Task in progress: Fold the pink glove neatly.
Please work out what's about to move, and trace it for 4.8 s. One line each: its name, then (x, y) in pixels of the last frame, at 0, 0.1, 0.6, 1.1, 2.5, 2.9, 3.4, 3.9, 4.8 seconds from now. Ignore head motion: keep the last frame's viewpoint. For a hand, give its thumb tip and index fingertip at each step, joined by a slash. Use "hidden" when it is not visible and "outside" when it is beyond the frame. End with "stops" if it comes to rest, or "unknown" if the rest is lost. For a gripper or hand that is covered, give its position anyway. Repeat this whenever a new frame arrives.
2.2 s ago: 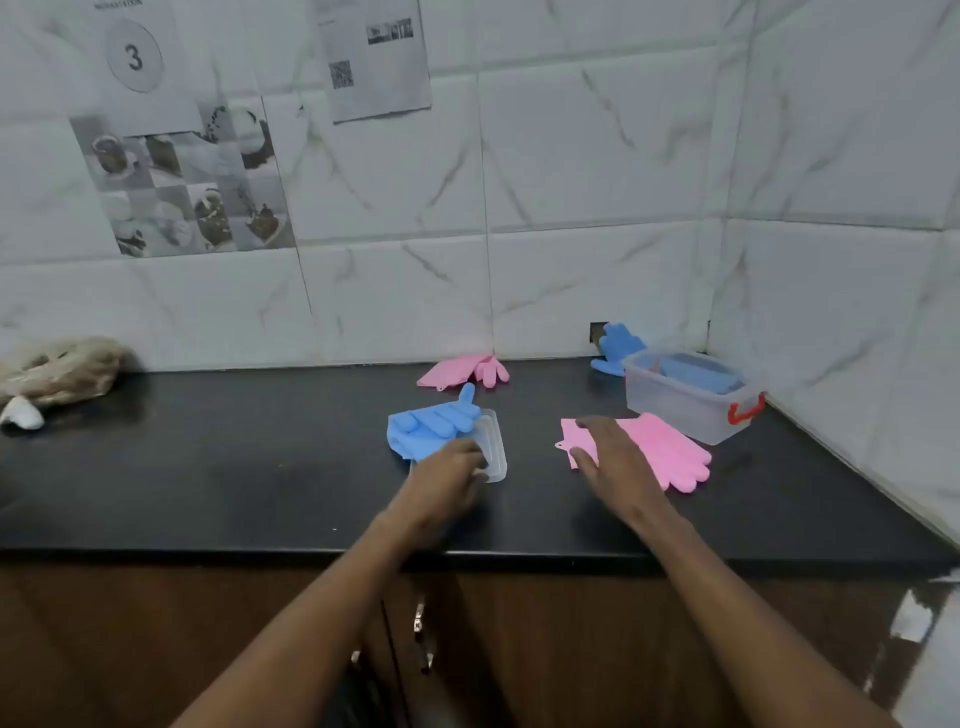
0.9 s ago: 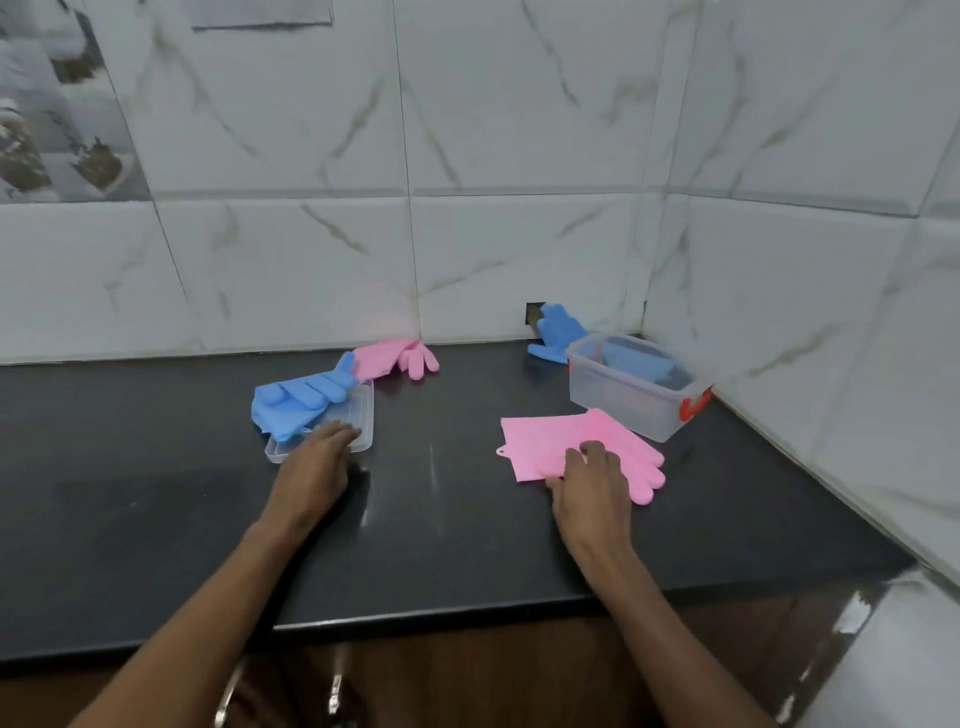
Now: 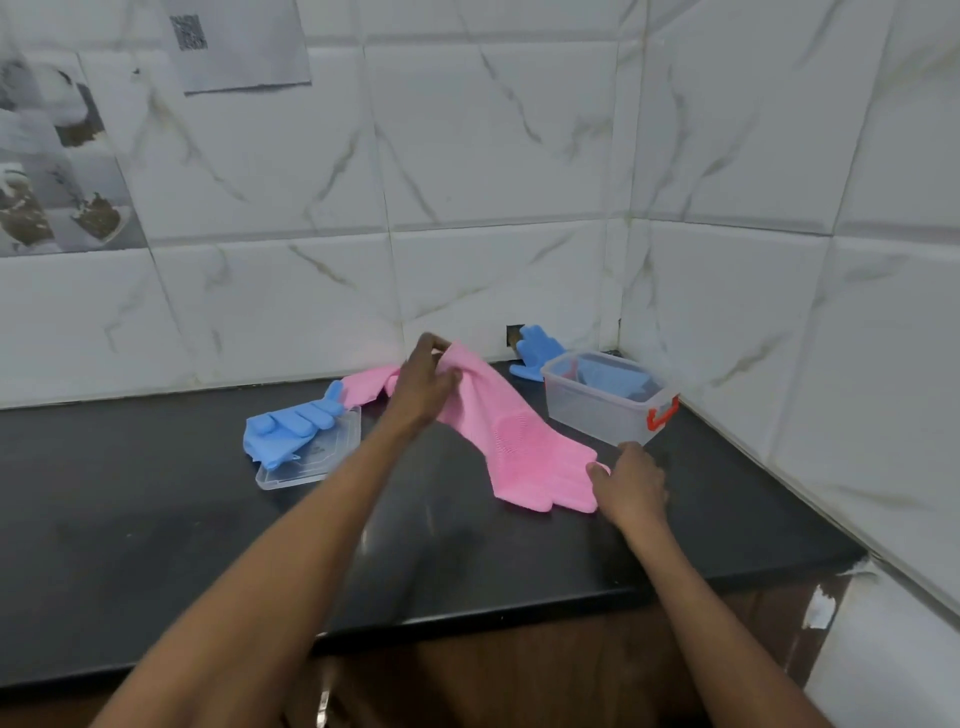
pink rubber glove: (513, 438) (492, 418) (458, 368) (405, 349) (464, 504) (471, 508) stops
pink rubber glove: (369, 384) (369, 384) (369, 384) (369, 384) (369, 384) (369, 384) (369, 384) (386, 341) (386, 324)
left hand: (454, 371)/(452, 353) (444, 351)/(450, 325) (443, 269)/(441, 222) (323, 356)/(363, 375) (339, 517)/(330, 509) (340, 417)/(347, 418) (380, 402)/(380, 397) (363, 299)/(381, 283) (395, 227)/(403, 216)
right hand: (593, 462)/(621, 450) (569, 439)/(590, 418) (441, 281)/(453, 232) (427, 253)/(443, 253) (560, 475)/(571, 479) (573, 446)/(581, 473) (586, 449)/(587, 473) (586, 447)/(587, 470) (481, 399)/(470, 425)

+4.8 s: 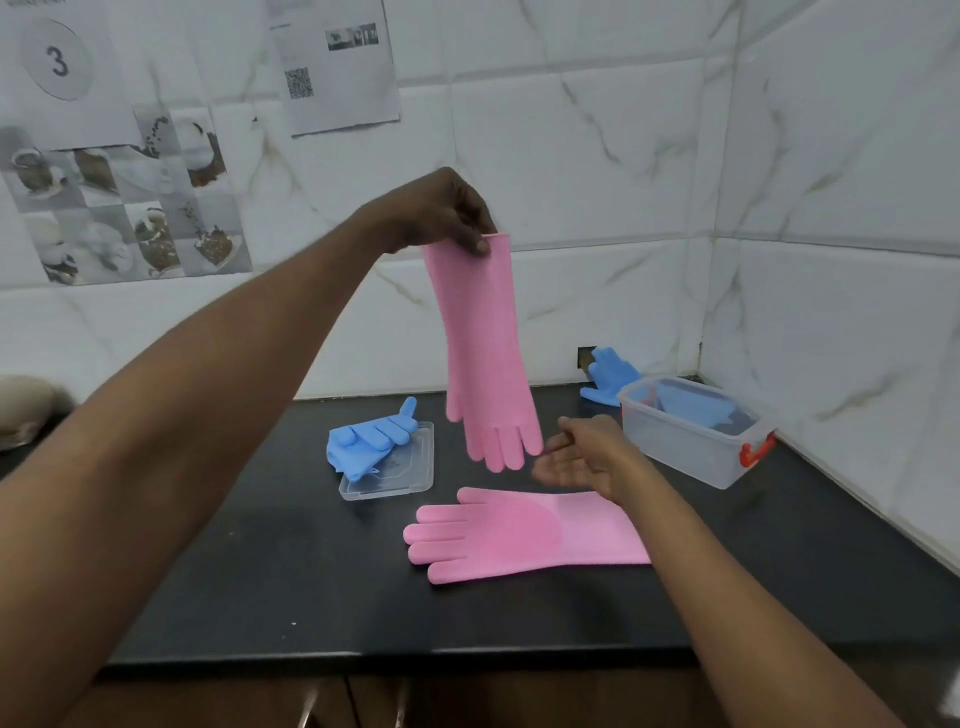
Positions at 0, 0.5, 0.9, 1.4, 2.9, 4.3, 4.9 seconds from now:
pink rubber glove: (543, 533) (543, 533) (543, 533) (543, 533) (543, 533) (572, 566) (512, 560)
pink rubber glove: (485, 353) (522, 349) (468, 310) (468, 325) (534, 534) (544, 542) (484, 568)
left hand: (483, 255)/(490, 244) (507, 198)/(497, 185) (412, 232)/(502, 275) (422, 422)/(511, 486) (444, 506)/(424, 508) (560, 586)/(578, 546) (478, 430)/(498, 471)
right hand: (560, 425)/(548, 451) (507, 230)/(501, 256) (480, 236)/(490, 217) (472, 231)/(460, 211) (635, 497)/(651, 508) (631, 528)/(661, 523) (574, 462)/(575, 425)

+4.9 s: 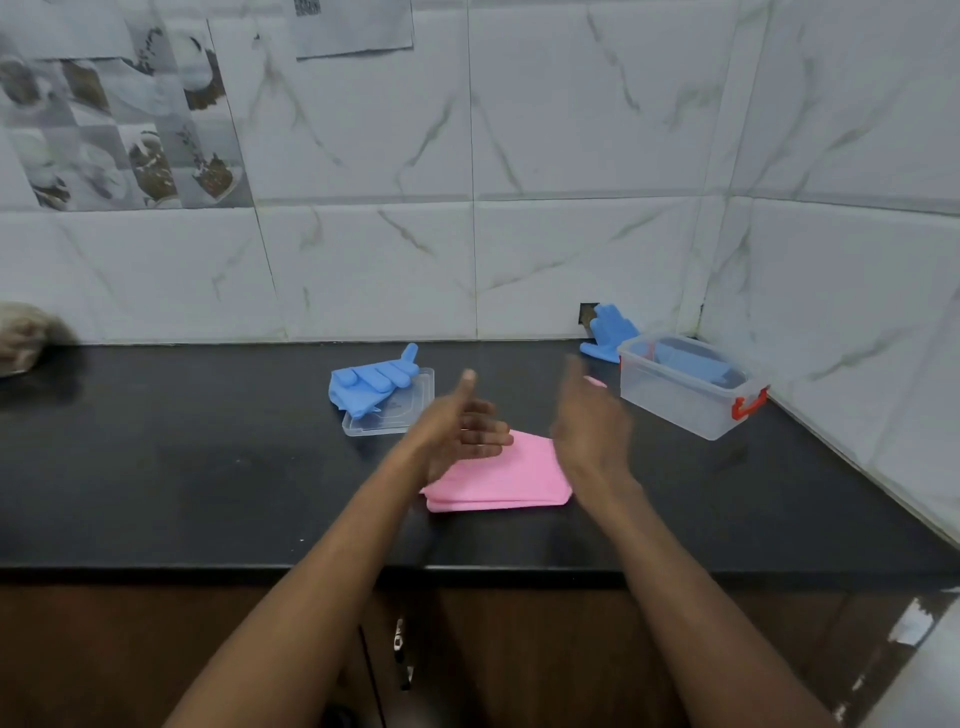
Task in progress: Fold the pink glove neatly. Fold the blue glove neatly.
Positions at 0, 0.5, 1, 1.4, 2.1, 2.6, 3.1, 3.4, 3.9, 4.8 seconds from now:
pink rubber glove: (518, 480) (498, 465) (491, 460) (596, 466) (776, 472) stops
pink rubber glove: (498, 474) (488, 487) (483, 481) (577, 478) (754, 480) stops
blue rubber glove: (372, 383) (372, 383) (372, 383) (372, 383) (372, 383) (380, 374) (387, 289) (449, 287) (482, 314) (582, 443)
left hand: (484, 369)/(500, 411) (475, 462)/(461, 455) (461, 465)/(424, 455) (454, 439)/(418, 451) (395, 427)/(396, 434) (359, 401)/(352, 389) (376, 201)/(388, 205) (437, 190)/(444, 195) (466, 211)/(478, 204) (513, 450)/(531, 442)
right hand: (575, 404)/(579, 368) (571, 445)/(570, 451) (510, 447)/(520, 452) (622, 482)/(628, 468) (799, 449)/(810, 442) (551, 465)/(557, 461) (507, 339)/(507, 320) (460, 214)/(491, 163) (504, 225)/(500, 230) (517, 415)/(506, 421)

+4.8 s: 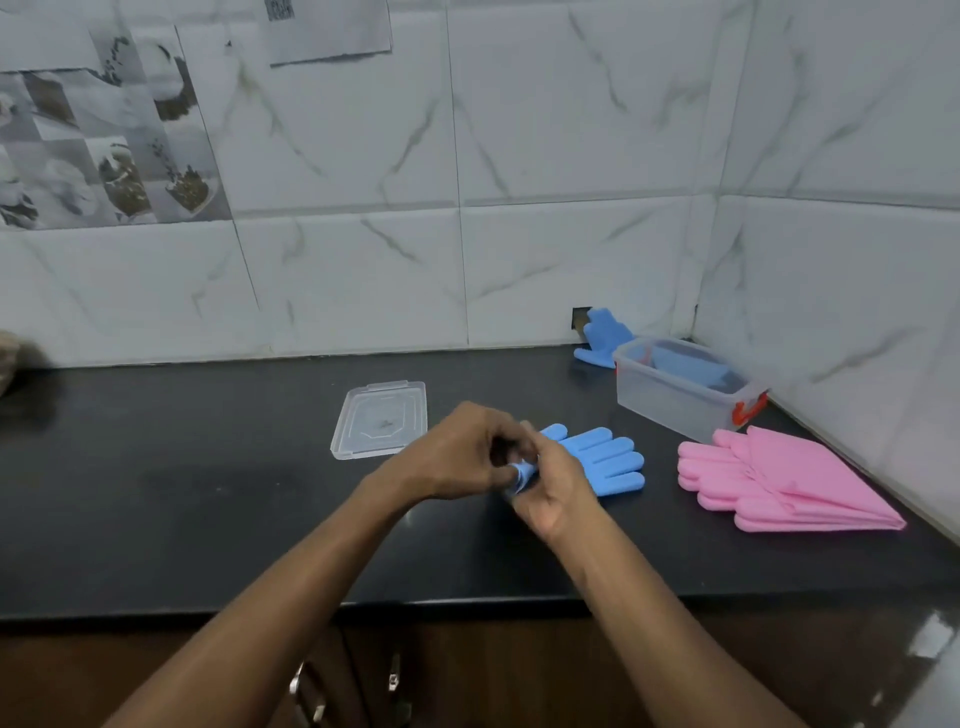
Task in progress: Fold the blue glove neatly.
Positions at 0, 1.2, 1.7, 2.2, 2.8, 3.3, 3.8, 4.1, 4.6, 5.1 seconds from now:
blue rubber glove: (582, 462) (511, 486) (530, 483) stops
blue rubber glove: (621, 345) (621, 345) (621, 345) (621, 345) (621, 345) (630, 323) (557, 247) (554, 259) (566, 281) (592, 307)
left hand: (509, 472)/(528, 462) (406, 473)/(402, 471) (459, 426)/(461, 427) (581, 350)/(569, 344) (563, 334)/(565, 338) (615, 316)/(616, 320) (540, 240)/(540, 222) (525, 221)/(512, 170) (506, 241)/(511, 231) (454, 269)/(514, 357)
right hand: (512, 432)/(501, 439) (601, 460)/(616, 464) (585, 438)/(587, 440) (576, 448)/(571, 453) (575, 444)/(570, 451) (576, 442)/(570, 450) (576, 441)/(569, 450) (566, 422)/(570, 422) (568, 262)/(573, 248) (538, 248)/(549, 257)

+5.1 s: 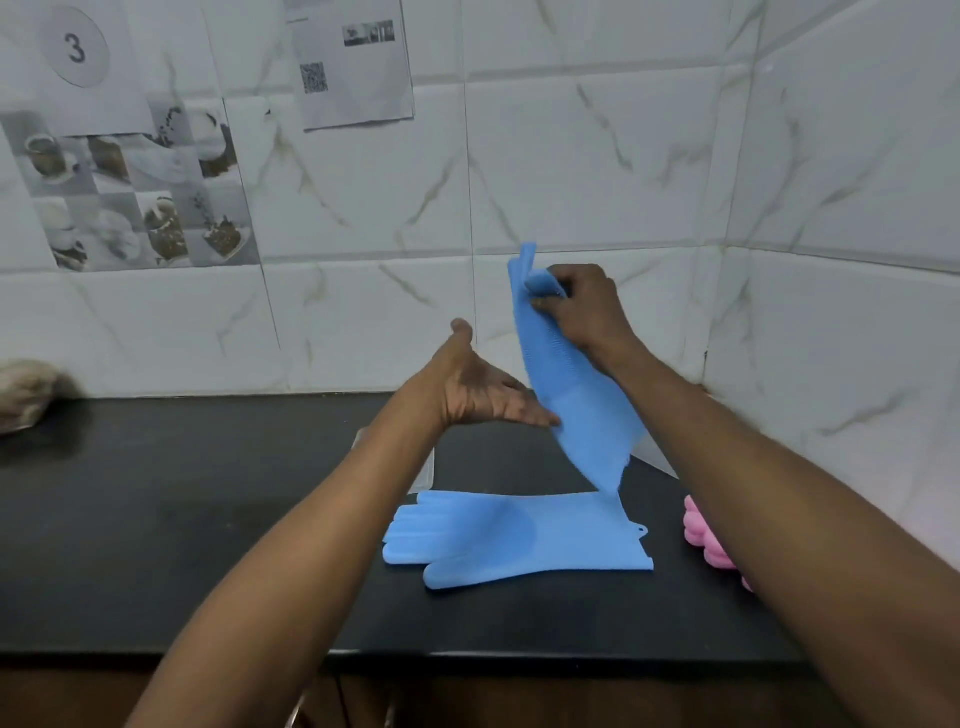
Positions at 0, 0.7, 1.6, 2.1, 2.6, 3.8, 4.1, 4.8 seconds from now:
blue rubber glove: (518, 536) (518, 536) (518, 536) (518, 536) (526, 563) (496, 526) (476, 534) (486, 531)
blue rubber glove: (574, 378) (503, 387) (511, 534) (519, 530) (526, 533) (511, 549) (463, 555) (473, 552)
left hand: (462, 320)/(518, 404) (447, 370)/(472, 361) (430, 514)/(413, 515) (421, 505)/(397, 491) (457, 490)/(448, 463) (475, 485)/(458, 496) (457, 513)/(445, 501) (461, 523)/(428, 515)
right hand: (541, 303)/(551, 312) (591, 405)/(548, 444) (610, 515)/(620, 510) (608, 520)/(621, 517) (618, 524)/(635, 519) (449, 527)/(446, 484) (557, 509)/(561, 520) (508, 525)/(522, 517)

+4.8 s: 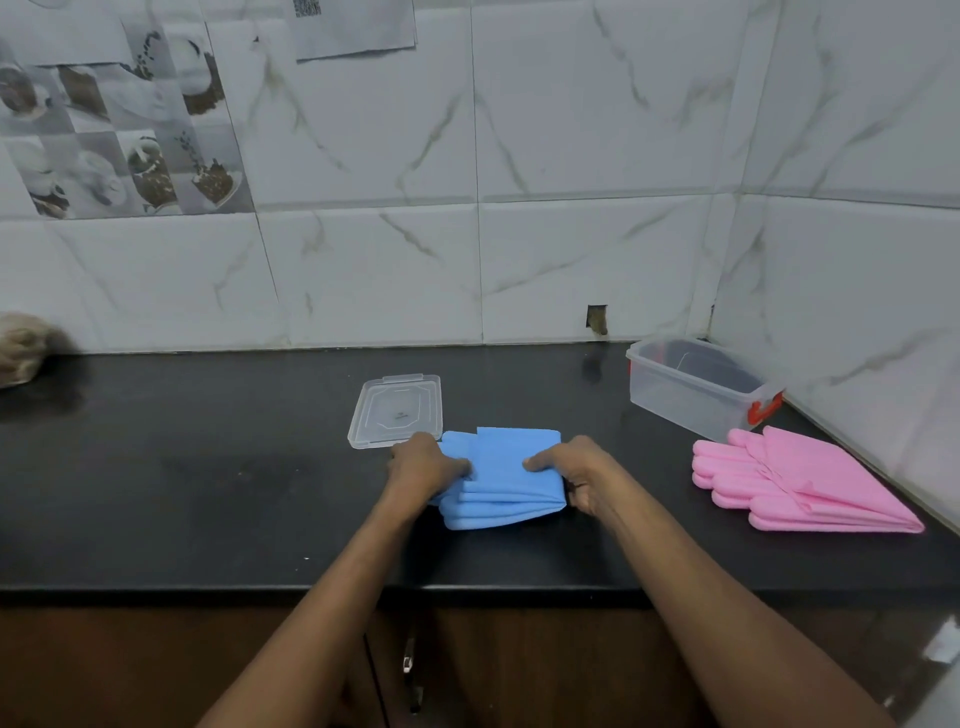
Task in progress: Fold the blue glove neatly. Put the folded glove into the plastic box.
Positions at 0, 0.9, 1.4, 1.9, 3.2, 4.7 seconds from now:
blue rubber glove: (501, 474) (782, 465) (772, 455) (772, 455) (772, 455) (631, 248)
blue rubber glove: (490, 492) (773, 469) (759, 460) (759, 460) (759, 460) (627, 268)
clear plastic box with red clips: (702, 387) (702, 387) (702, 387) (647, 372) (528, 430) (531, 435)
left hand: (474, 468)/(441, 461) (494, 466)/(464, 448) (497, 453)/(463, 442) (466, 434)/(457, 432) (459, 403)/(454, 393) (648, 379)/(728, 422)
right hand: (521, 470)/(533, 463) (804, 467)/(802, 459) (775, 398)/(789, 371) (663, 363)/(650, 365) (855, 435)/(864, 431) (654, 222)/(646, 196)

